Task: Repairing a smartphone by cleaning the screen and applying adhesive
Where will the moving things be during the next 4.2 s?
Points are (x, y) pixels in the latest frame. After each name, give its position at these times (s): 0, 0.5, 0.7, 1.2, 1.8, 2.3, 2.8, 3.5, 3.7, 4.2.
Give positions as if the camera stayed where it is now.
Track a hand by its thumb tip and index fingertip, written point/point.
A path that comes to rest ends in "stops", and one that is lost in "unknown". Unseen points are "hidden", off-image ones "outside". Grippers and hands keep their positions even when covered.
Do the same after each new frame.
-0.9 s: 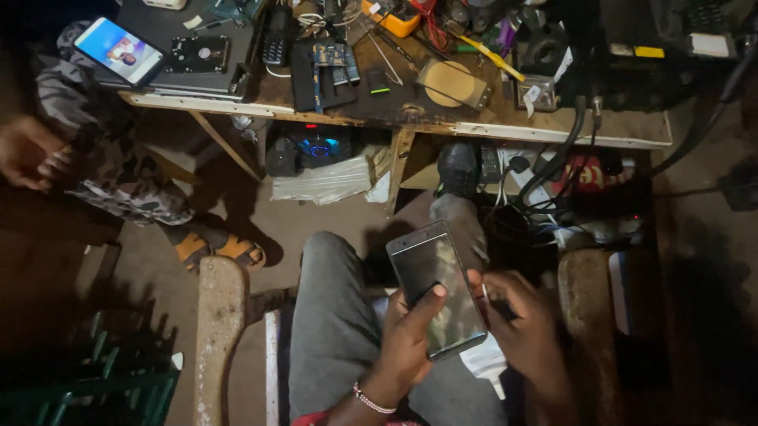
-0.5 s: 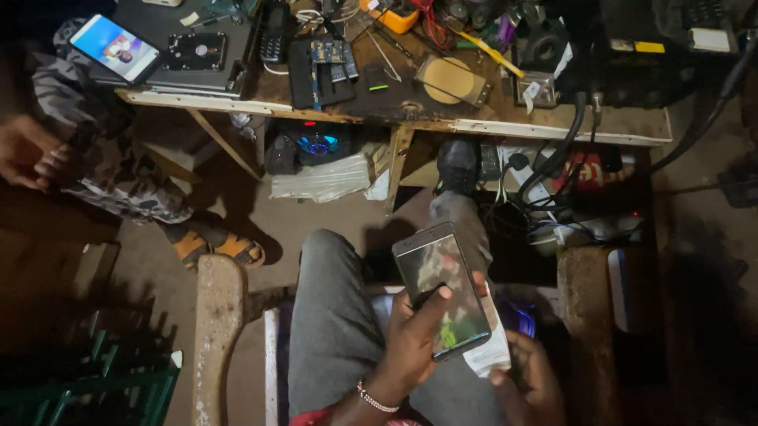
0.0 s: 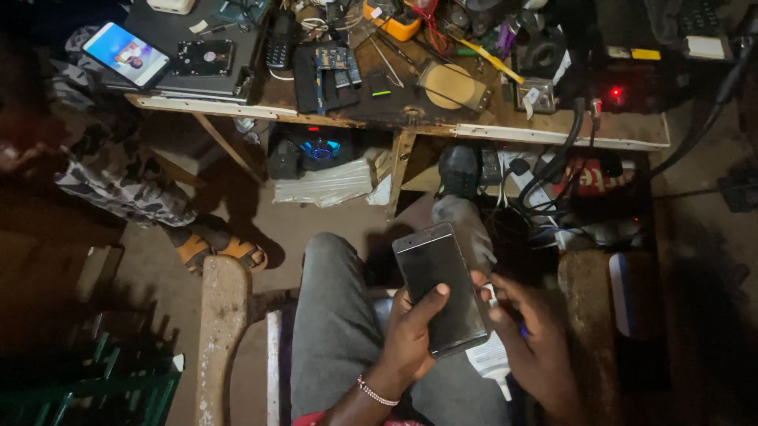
dark-screen smartphone: (441, 290) (441, 286) (440, 285) (448, 280) (450, 283) (453, 277) (448, 279) (442, 282) stops
white adhesive tube: (488, 354) (485, 349) (485, 350) (487, 350) (491, 349) (497, 342) stops
left hand: (446, 286)/(462, 276) (446, 284)/(457, 270) (446, 283)/(458, 273) (457, 282)/(478, 268) (457, 284)/(469, 267) (459, 277)/(483, 265) (454, 279)/(474, 262) (447, 279)/(475, 267) stops
right hand: (492, 310)/(482, 274) (501, 300)/(485, 294) (487, 290)/(478, 297) (493, 409)/(493, 409) (502, 381)/(476, 395) (504, 381)/(495, 403) (507, 374)/(485, 387) (493, 378)/(499, 377) (507, 370)/(483, 373) (503, 376)/(493, 383)

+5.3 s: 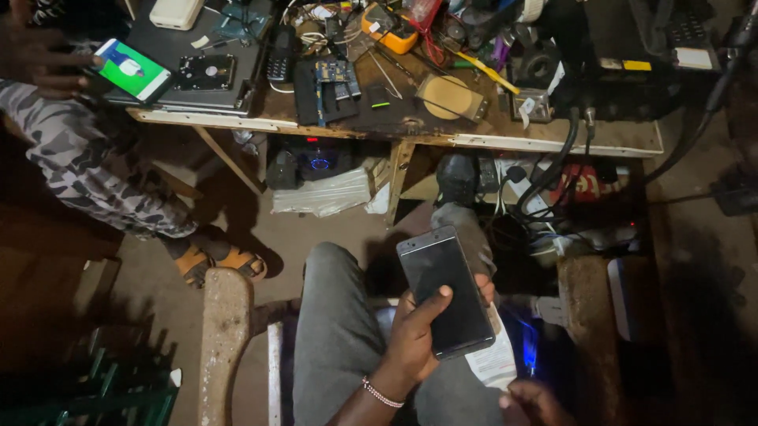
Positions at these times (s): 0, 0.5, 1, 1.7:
left hand: (449, 290)/(480, 278) (450, 289)/(472, 274) (450, 286)/(476, 274) (438, 280)/(462, 270)
right hand: (504, 396)/(508, 391) (505, 398)/(501, 398) (505, 413)/(507, 409) (528, 148)/(529, 150)

